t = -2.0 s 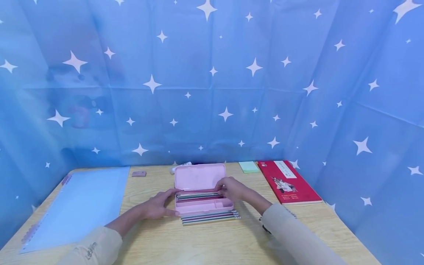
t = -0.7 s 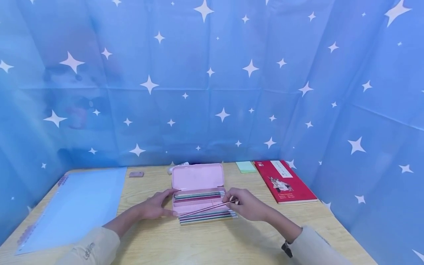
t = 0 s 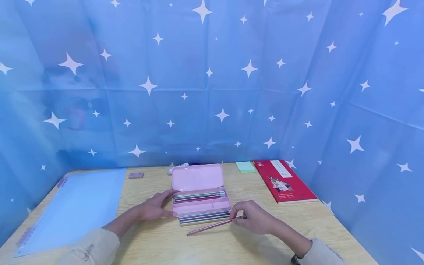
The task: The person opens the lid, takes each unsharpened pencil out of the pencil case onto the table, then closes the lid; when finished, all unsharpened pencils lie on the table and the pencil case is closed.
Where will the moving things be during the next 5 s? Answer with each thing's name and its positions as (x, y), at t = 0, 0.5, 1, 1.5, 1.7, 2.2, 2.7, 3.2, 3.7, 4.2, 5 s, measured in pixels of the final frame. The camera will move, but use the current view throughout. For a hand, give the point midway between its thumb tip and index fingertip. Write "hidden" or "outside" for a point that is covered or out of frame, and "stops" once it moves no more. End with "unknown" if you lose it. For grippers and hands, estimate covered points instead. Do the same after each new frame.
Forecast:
right hand: (236, 222) (238, 221) (239, 220) (239, 221) (239, 221) (241, 220) (242, 220) (241, 218) (233, 206) (222, 195) (217, 193)

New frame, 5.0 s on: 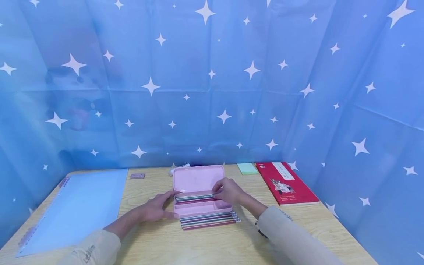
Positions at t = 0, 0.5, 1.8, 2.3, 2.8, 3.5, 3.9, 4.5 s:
dark red striped pencil: (201, 201) (201, 201) (201, 201) (201, 200) (202, 196) (207, 203) (209, 213) (213, 227)
right hand: (219, 195) (218, 196) (218, 198) (217, 197) (220, 195) (226, 201) (231, 210) (236, 223)

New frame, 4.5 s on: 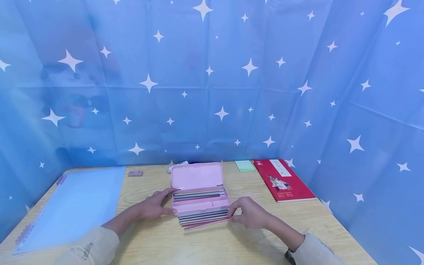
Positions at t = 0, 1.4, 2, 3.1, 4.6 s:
right hand: (233, 220) (244, 220) (240, 220) (240, 222) (220, 194)

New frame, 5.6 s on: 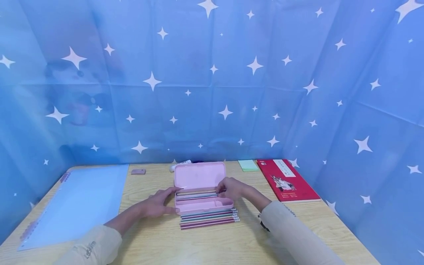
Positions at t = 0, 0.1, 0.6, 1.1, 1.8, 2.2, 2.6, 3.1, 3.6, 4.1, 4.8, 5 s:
teal striped pencil: (201, 196) (201, 196) (202, 196) (203, 195) (209, 208) (211, 218) (214, 229) (215, 234) (214, 228) stops
right hand: (223, 195) (223, 196) (225, 196) (226, 195) (233, 207) (237, 219) (240, 224) (241, 226) (240, 227) (243, 226) stops

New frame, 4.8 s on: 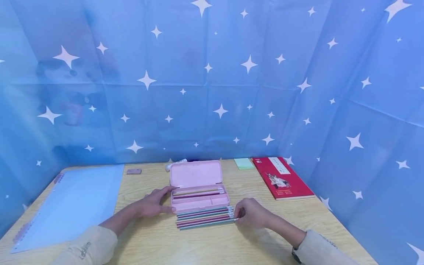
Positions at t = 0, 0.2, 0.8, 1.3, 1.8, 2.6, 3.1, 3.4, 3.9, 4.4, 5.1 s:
light blue striped pencil: hidden hidden hidden hidden (197, 196) (197, 196) (199, 196) (201, 203) (205, 213) (207, 224) (208, 228)
right hand: (240, 221) (240, 222) (233, 212) (217, 200) (218, 200) (219, 197) (220, 198) (223, 203) (228, 213) (230, 224) (231, 226)

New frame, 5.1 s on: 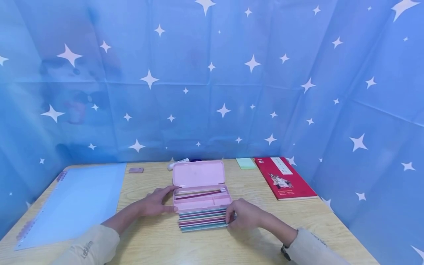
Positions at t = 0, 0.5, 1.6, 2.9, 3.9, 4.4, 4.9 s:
right hand: (233, 226) (233, 226) (231, 224) (222, 223) (219, 193) stops

